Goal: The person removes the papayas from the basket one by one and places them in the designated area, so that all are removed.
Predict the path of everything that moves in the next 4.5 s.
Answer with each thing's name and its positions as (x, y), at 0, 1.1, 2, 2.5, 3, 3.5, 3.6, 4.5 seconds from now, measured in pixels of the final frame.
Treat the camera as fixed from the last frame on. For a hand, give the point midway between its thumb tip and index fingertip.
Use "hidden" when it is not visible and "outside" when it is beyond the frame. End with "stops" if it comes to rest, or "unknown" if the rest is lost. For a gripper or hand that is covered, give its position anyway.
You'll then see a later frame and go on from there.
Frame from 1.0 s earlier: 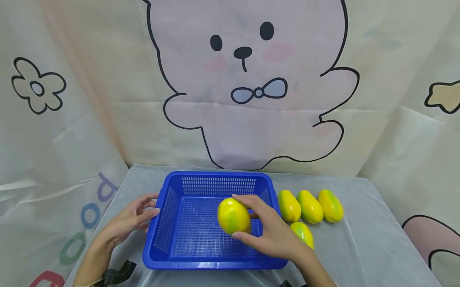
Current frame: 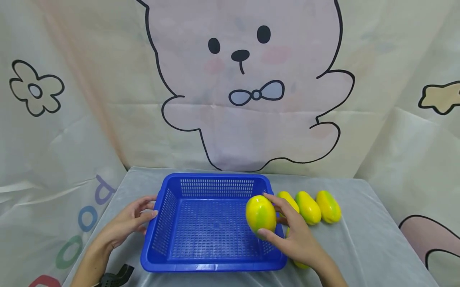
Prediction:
yellow-green papaya: (261, 215) (287, 218) (305, 230) (313, 232) (320, 235) (324, 239) (323, 241) (322, 247)
right hand: (265, 214) (292, 213) (312, 222) (320, 222) (326, 222) (331, 228) (331, 230) (328, 237)

